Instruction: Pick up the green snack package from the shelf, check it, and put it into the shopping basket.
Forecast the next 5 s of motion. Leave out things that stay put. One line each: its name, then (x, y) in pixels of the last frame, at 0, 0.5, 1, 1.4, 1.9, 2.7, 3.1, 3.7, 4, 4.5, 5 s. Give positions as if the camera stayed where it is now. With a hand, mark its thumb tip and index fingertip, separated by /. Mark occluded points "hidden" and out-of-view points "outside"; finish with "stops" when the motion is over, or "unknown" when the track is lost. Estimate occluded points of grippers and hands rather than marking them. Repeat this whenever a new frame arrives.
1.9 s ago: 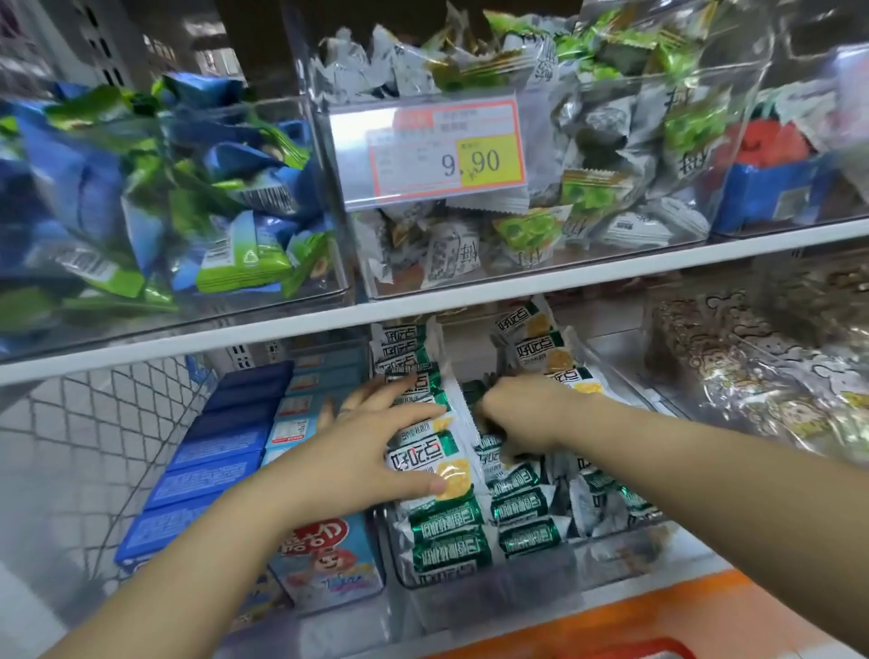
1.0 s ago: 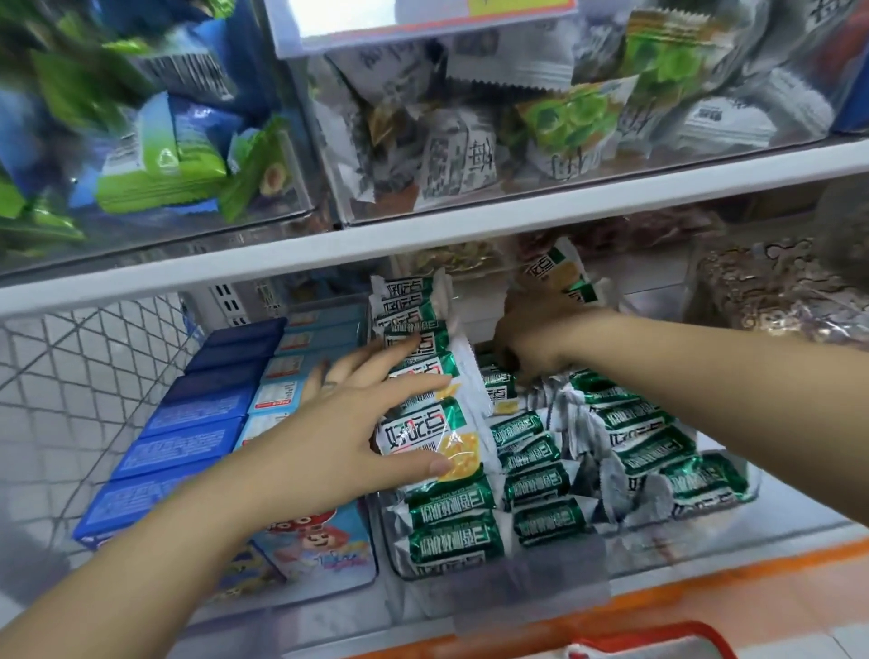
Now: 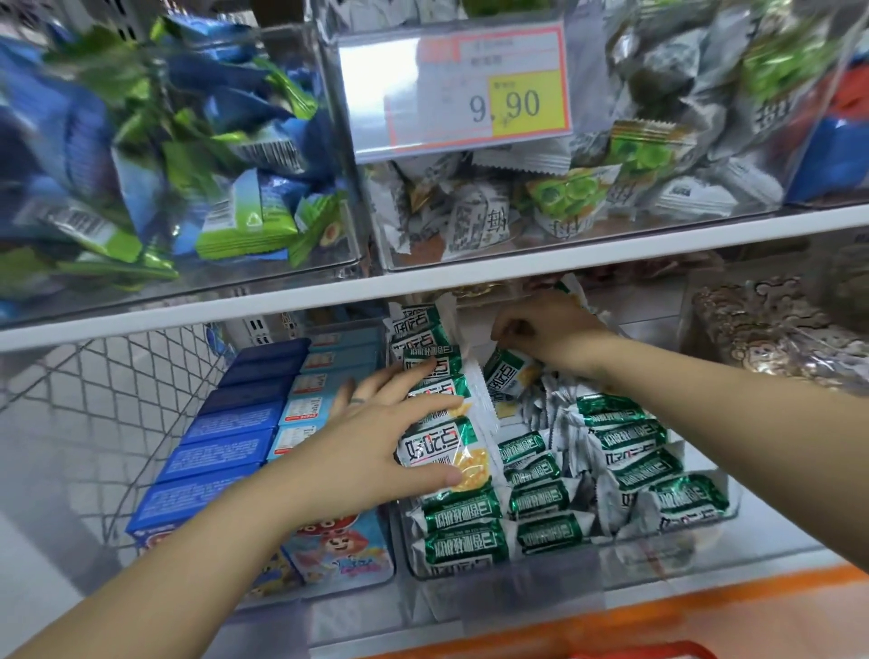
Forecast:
green and white cracker packet: (508, 371) (508, 357) (516, 334) (541, 361) outside hidden outside outside outside outside hidden
left hand: (468, 472)/(476, 394) (466, 472)/(471, 393) (466, 471)/(471, 391) (465, 468)/(471, 391) (537, 584)/(535, 560) outside outside/(536, 653) (497, 647)/(504, 640) outside/(521, 656) (481, 636)/(509, 623) (470, 615)/outside
right hand: (499, 336)/(490, 339) (496, 318)/(493, 317) (519, 289)/(522, 292) (558, 305)/(554, 304) (673, 515)/(695, 521) (666, 658)/outside outside outside/(652, 658) outside outside outside

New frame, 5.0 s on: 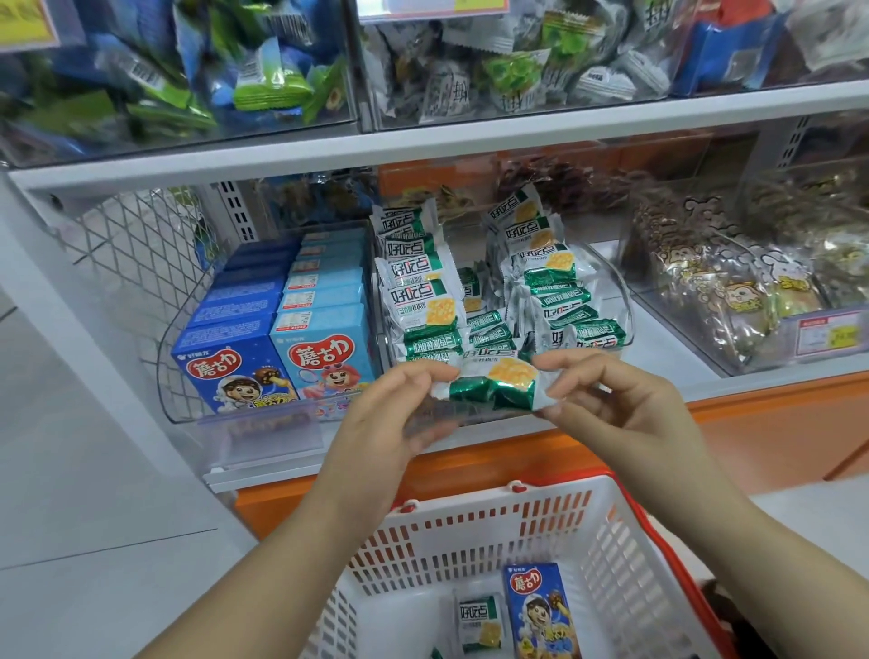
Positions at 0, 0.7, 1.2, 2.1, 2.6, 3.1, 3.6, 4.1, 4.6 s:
green and white cracker packet: (494, 383) (520, 369) (564, 199) (506, 278) (504, 260) (504, 260) (504, 260) hidden hidden
green and white cracker packet: hidden hidden hidden hidden hidden hidden (480, 240) (535, 240) (565, 240)
left hand: (436, 373)/(472, 385) (488, 392)/(491, 354) (517, 234)/(507, 214) (480, 301)/(478, 276) (480, 257)/(485, 255) (479, 291)/(471, 278) (468, 239)/(476, 231) (537, 250)/(542, 237) (518, 245)/(524, 241)
right hand: (541, 413)/(549, 408) (517, 370)/(521, 342) (570, 241)/(560, 224) (557, 263)/(546, 253) (552, 259)/(545, 238) (543, 275)/(534, 237) (544, 274)/(534, 241) (551, 244)/(547, 227) (593, 240)/(613, 233)

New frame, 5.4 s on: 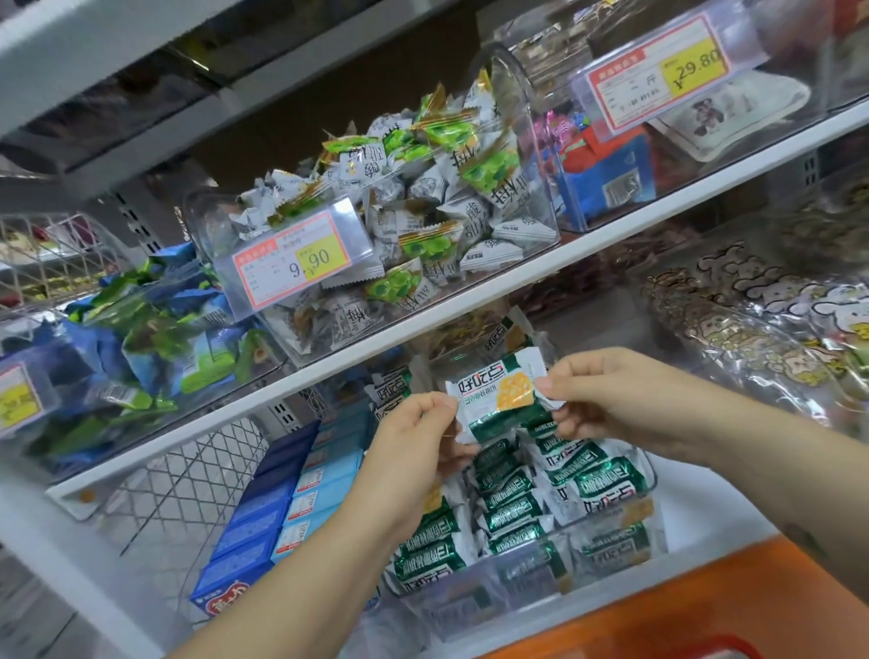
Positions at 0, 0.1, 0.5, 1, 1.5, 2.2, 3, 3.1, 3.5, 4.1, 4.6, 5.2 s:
green and white cracker packet: (498, 394) (509, 394) (521, 397) (502, 381) (504, 416) (503, 411) (473, 388) (470, 392) (480, 410) (481, 426) stops
left hand: (454, 398)/(464, 402) (475, 404)/(475, 402) (475, 422)/(483, 400) (466, 420)/(466, 411) (472, 419)/(462, 401) (517, 436)/(504, 388) (469, 399)/(454, 378) (467, 405)/(453, 385) (478, 421)/(475, 399) (477, 429)/(479, 400) (474, 392)/(481, 375) (475, 414)/(465, 411)
right hand: (529, 386)/(549, 402) (532, 380)/(555, 396) (552, 371)/(573, 381) (539, 374)/(544, 377) (535, 413)/(537, 396) (535, 387)/(529, 364) (533, 424)/(514, 387) (533, 425)/(514, 385) (532, 423)/(512, 383) (534, 422)/(516, 388) (526, 413)/(506, 379) (528, 414)/(507, 379)

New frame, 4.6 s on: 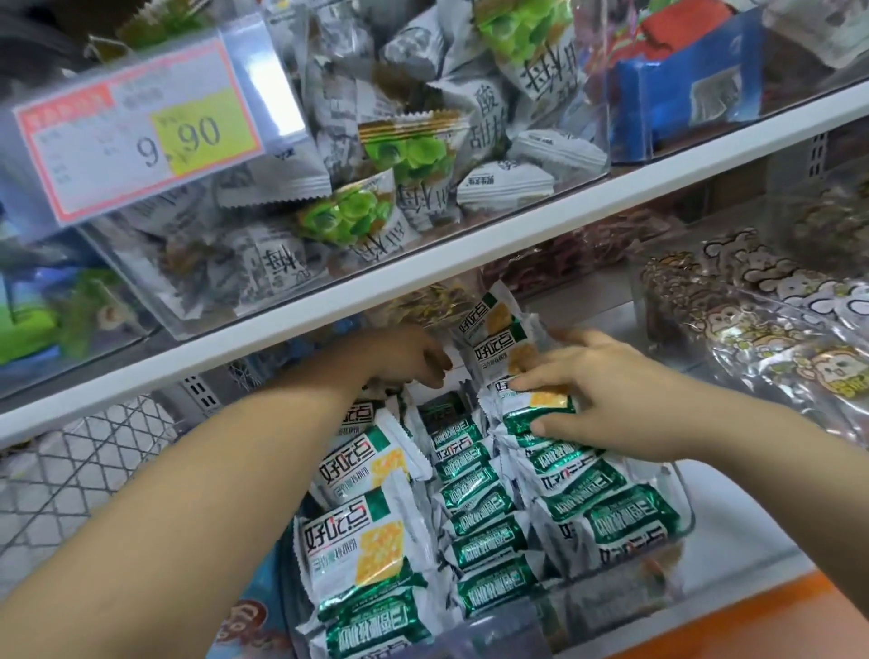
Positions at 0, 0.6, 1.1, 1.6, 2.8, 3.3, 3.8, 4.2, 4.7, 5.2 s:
green and white cracker packet: (440, 402) (447, 411) (447, 366) (439, 514) outside outside outside outside outside (602, 650)
left hand: (443, 382)/(451, 362) (441, 408)/(429, 404) (428, 361)/(460, 341) (435, 533)/(465, 458) outside outside outside outside outside (358, 548)/(353, 473)
right hand: (517, 418)/(490, 371) (518, 419)/(492, 372) (520, 416)/(493, 372) (470, 551)/(477, 509) outside outside outside outside outside (647, 653)/(645, 546)

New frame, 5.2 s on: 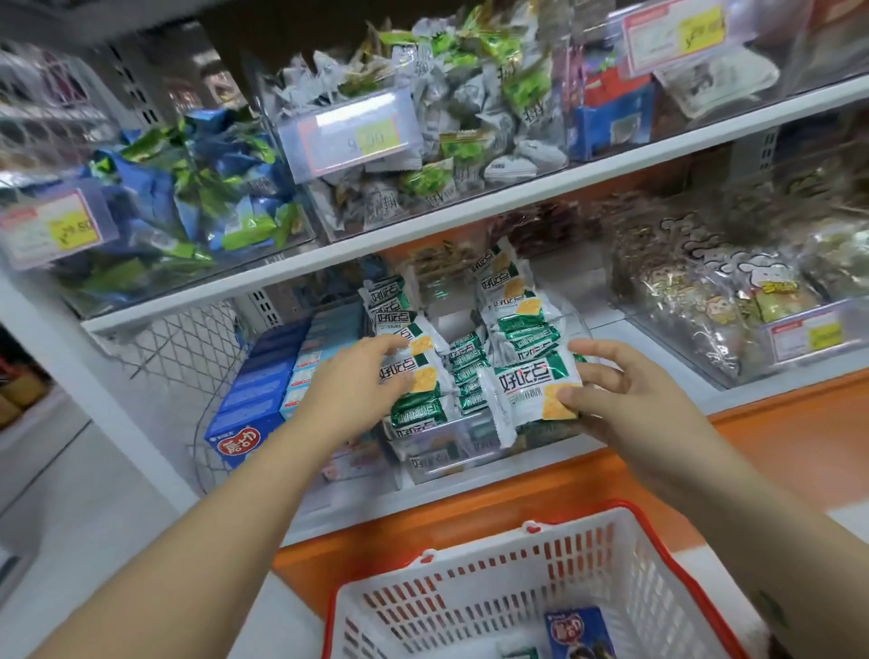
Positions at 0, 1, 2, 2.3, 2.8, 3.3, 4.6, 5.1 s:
green and white cracker packet: (534, 390) (510, 409) (526, 382) (522, 381) (499, 407) (451, 347) (461, 311) (457, 323)
green and white cracker packet: (410, 374) (495, 372) (517, 354) (515, 352) (486, 377) (448, 329) (461, 303) (455, 311)
green and white cracker packet: (414, 340) (414, 340) (410, 343) (415, 335) (473, 354) (449, 309) (459, 294) (452, 301)
left hand: (411, 370)/(406, 337) (496, 358)/(502, 364) (420, 358)/(401, 322) (416, 337)/(409, 307) (492, 358)/(486, 330) (480, 377)/(477, 282) (468, 331)/(469, 276) (454, 323)/(456, 302)
right hand: (553, 390)/(558, 346) (525, 408)/(518, 363) (529, 390)/(529, 356) (527, 395)/(525, 356) (510, 420)/(500, 367) (475, 371)/(471, 314) (487, 317)/(478, 274) (486, 317)/(479, 276)

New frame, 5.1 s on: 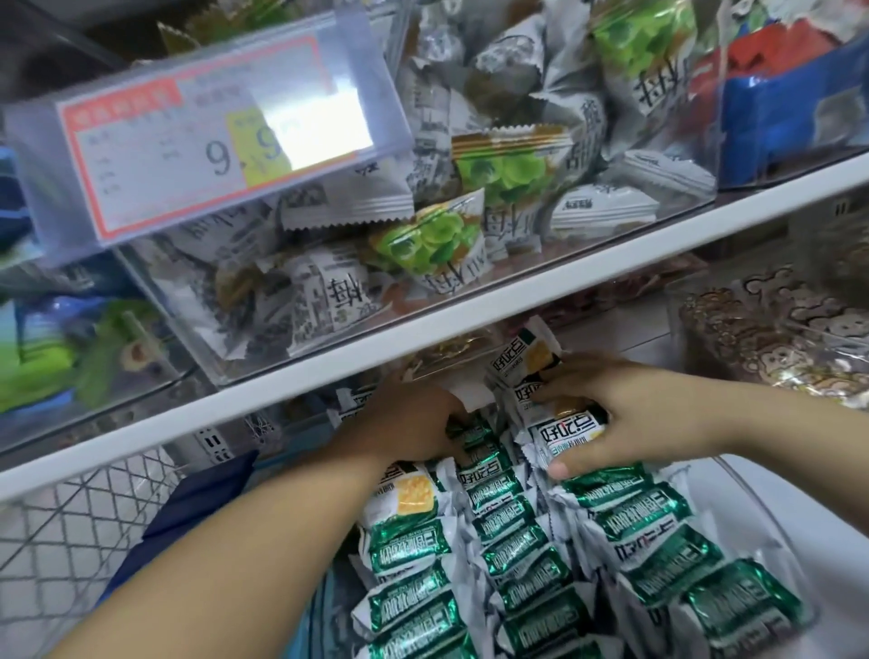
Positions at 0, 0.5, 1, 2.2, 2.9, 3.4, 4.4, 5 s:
green and white cracker packet: (477, 440) (482, 453) (467, 456) hidden hidden hidden hidden hidden
green and white cracker packet: (470, 423) (482, 437) (460, 444) hidden hidden hidden hidden hidden
bunch of green and white cracker packets: (405, 493) (405, 493) (405, 493) (396, 484) (408, 529) (448, 534) (536, 436) (477, 439)
bunch of green and white cracker packets: (360, 399) (360, 399) (408, 417) (376, 423) (368, 423) (390, 450) (457, 410) (416, 435)
left hand: (474, 454)/(473, 414) (463, 447)/(481, 452) (422, 390)/(438, 371) (386, 463)/(378, 396) (387, 450)/(369, 385) (377, 491)/(395, 401) (479, 431)/(477, 369) (419, 456)/(428, 411)
right hand: (540, 468)/(510, 384) (542, 467)/(512, 387) (538, 479)/(511, 393) (389, 494)/(377, 435) (404, 550)/(378, 457) (445, 571)/(399, 483) (526, 466)/(499, 371) (484, 455)/(447, 399)

